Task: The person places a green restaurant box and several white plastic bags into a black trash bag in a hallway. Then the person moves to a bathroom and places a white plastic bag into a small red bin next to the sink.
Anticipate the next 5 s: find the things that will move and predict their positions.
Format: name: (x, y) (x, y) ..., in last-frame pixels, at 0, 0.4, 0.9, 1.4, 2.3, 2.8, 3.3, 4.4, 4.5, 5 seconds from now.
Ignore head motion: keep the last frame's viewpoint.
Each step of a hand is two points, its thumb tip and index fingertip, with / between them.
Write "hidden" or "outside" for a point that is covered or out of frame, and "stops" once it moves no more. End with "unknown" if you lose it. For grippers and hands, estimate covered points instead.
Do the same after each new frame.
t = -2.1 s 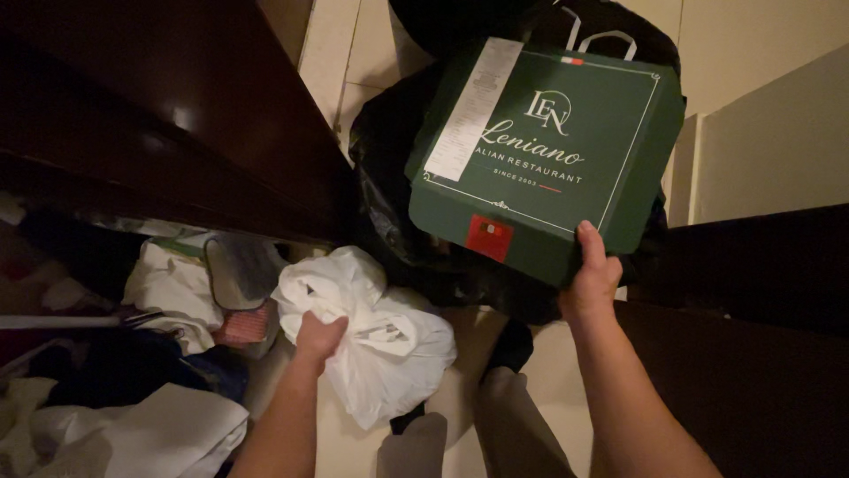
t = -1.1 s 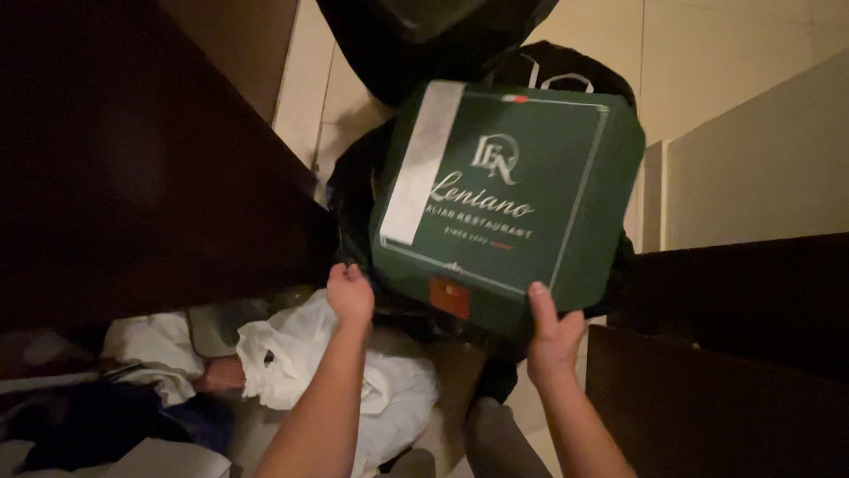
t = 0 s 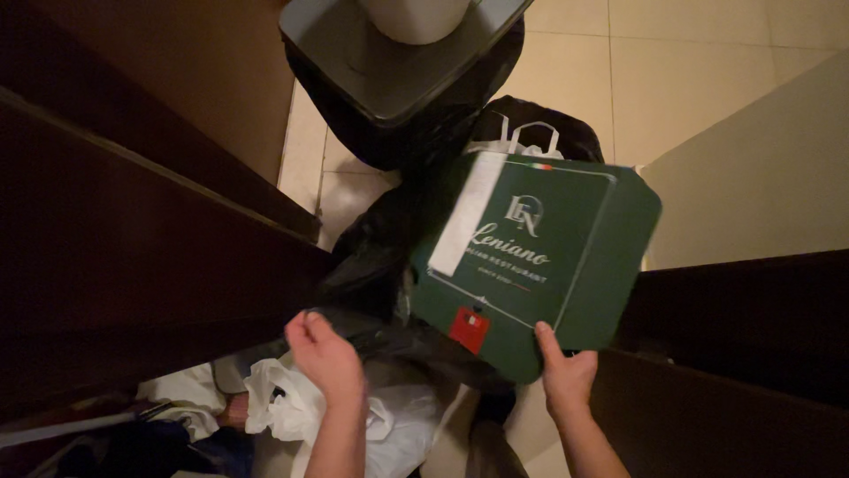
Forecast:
green restaurant box: (531, 259) (552, 273) (481, 295) (474, 253) (460, 260) stops
large black trash bag: (391, 292) (405, 288) (475, 262) (496, 252) (467, 253) (517, 271) (475, 290) (490, 293) stops
filled white plastic bag: (393, 425) (393, 425) (393, 425) (393, 425) (393, 425) (393, 425) (393, 425) (398, 441) (406, 439) (395, 437)
left hand: (313, 319)/(315, 315) (341, 314)/(330, 315) (320, 300)/(349, 286) (341, 272)/(369, 255) (330, 262)/(351, 246) (324, 270)/(347, 257) (309, 283)/(314, 282) (347, 444)/(345, 437) (351, 443)/(348, 438) outside/(348, 423)
right hand: (541, 326)/(561, 318) (565, 334)/(574, 343) (488, 340)/(519, 321) (536, 267)/(517, 275) (566, 338)/(567, 332) (720, 326)/(716, 326) (619, 328)/(649, 300) (367, 455)/(357, 406) (364, 466)/(354, 413) (388, 436)/(382, 428)

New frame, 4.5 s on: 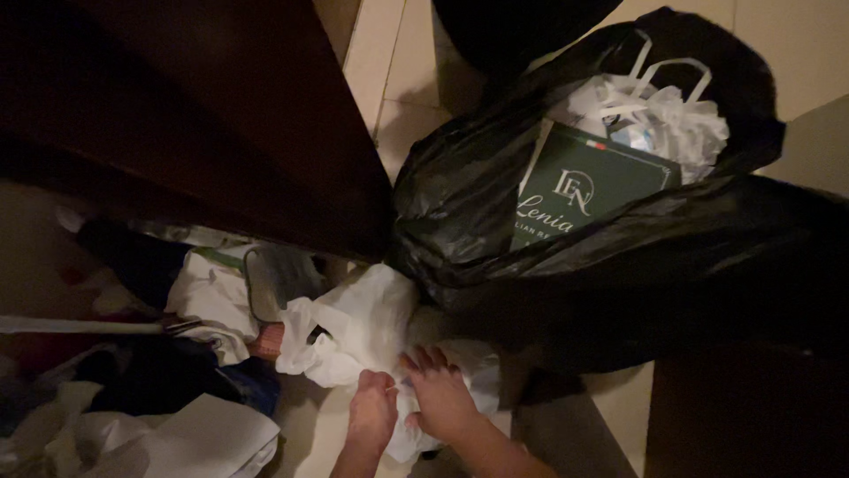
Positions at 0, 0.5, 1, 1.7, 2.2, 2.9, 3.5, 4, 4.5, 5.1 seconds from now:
large black trash bag: (597, 239) (597, 239) (597, 239) (597, 239) (597, 239) (597, 239) (576, 245) (611, 212) (634, 207) (576, 228)
filled white plastic bag: (444, 396) (432, 394) (442, 425) (499, 411) hidden hidden outside (610, 161) (602, 125) (511, 175)
left hand: (393, 391)/(390, 385) (412, 432)/(399, 369) (392, 466)/(391, 423) (422, 399)/(437, 361) unknown
right hand: (412, 419)/(406, 360) (439, 391)/(432, 381) (431, 452)/(430, 445) (664, 363)/(646, 391) unknown

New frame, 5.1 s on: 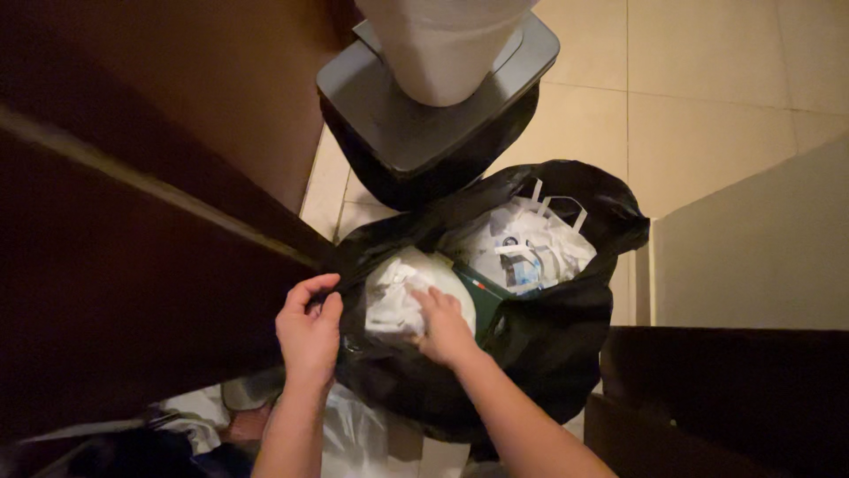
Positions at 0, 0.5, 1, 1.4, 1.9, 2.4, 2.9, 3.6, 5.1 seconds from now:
large black trash bag: (484, 325) (482, 307) (482, 307) (482, 307) (482, 307) (482, 307) (482, 307) (482, 307) (477, 337)
white plastic bag with loose handles: (349, 432) (349, 432) (349, 432) (349, 432) (337, 419) (318, 432) outside (352, 450) (545, 222)
left hand: (337, 294)/(334, 278) (310, 390)/(303, 372) (289, 454)/(278, 432) outside/(270, 454) (324, 466)/(314, 460) outside/(314, 472) outside outside (494, 404)/(504, 402)
right hand: (415, 342)/(413, 292) (365, 414)/(372, 378) (323, 458)/(316, 426) (335, 470)/(337, 429) outside outside outside outside (674, 173)/(682, 153)

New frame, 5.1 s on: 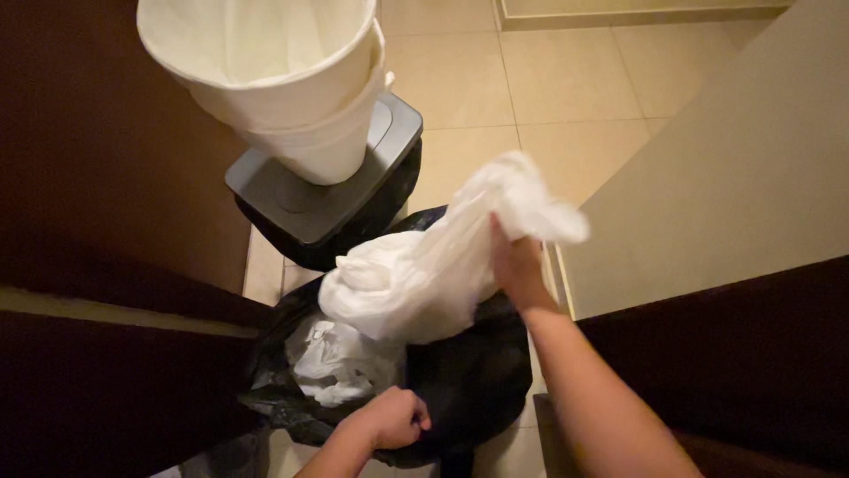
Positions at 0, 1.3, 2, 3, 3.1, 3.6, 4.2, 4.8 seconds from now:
large black trash bag: (411, 372) (401, 355) (391, 362) (413, 359) (408, 358) (395, 347) (399, 348) (391, 355)
white plastic bag with loose handles: (431, 266) (418, 297) (416, 302) (466, 267) (471, 279) (481, 311) (539, 339) (539, 339)
left hand: (413, 430)/(423, 427) (424, 367)/(414, 323) (405, 347)/(386, 342) (505, 305)/(507, 299) (492, 326)/(493, 320) (488, 395)/(480, 365) (467, 420)/(460, 420) (478, 386)/(477, 346)
right hand: (495, 220)/(502, 202) (424, 351)/(415, 340) (488, 310)/(488, 311) (565, 315)/(572, 317) (563, 314)/(571, 315) (517, 330)/(522, 326) (540, 361)/(544, 353) (540, 358)/(537, 353)

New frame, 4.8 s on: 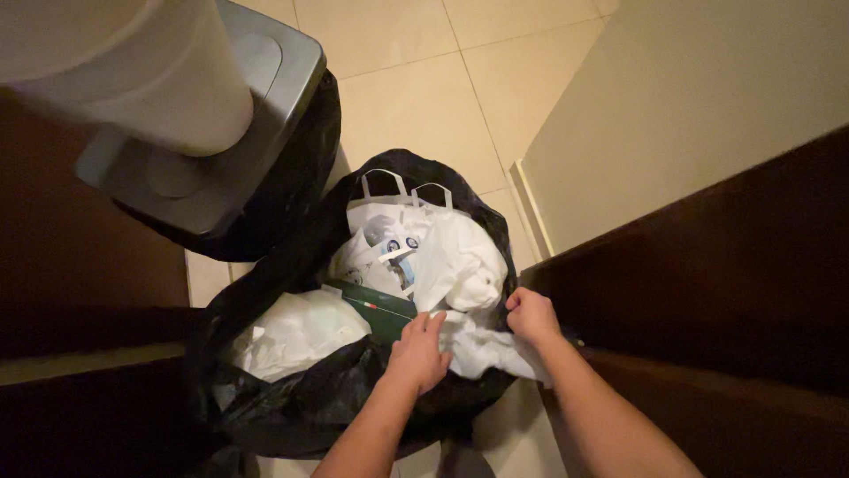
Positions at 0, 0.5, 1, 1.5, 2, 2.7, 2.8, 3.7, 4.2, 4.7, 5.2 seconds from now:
large black trash bag: (356, 339) (368, 333) (392, 301) stops
left hand: (447, 359)/(440, 314) (433, 403)/(425, 350) outside/(373, 431) outside outside outside outside outside outside outside outside
right hand: (516, 310)/(512, 305) (500, 356)/(501, 340) (458, 426)/(460, 402) outside outside outside outside outside outside outside outside

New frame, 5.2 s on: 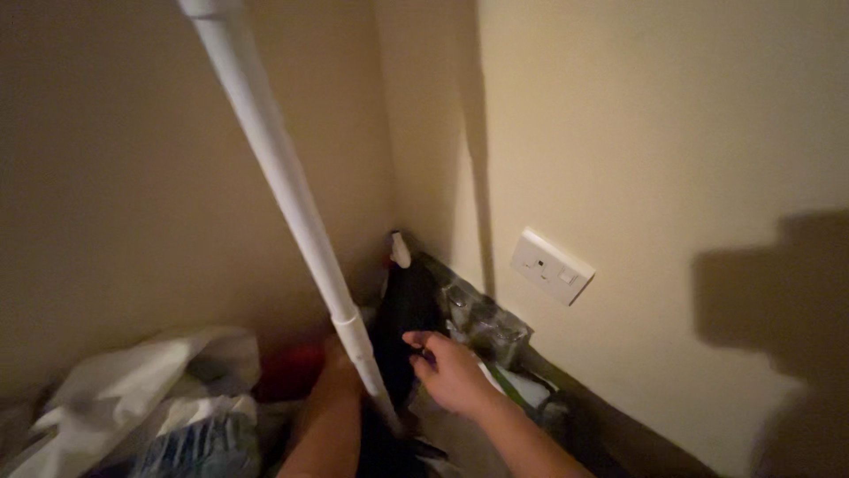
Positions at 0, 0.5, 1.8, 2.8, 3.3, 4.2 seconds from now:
roll of white plastic bags: hidden (360, 325) (342, 265) (225, 372) (241, 386) (246, 311)
left hand: (361, 347)/(359, 341) (361, 348)/(354, 343) (320, 286)/(292, 272) outside outside/(209, 375) (22, 241)/(177, 235)
right hand: (415, 362)/(411, 342) (423, 356)/(419, 336) (418, 352)/(416, 325) (227, 407)/(242, 357) (337, 330)/(309, 310) outside/(288, 276)

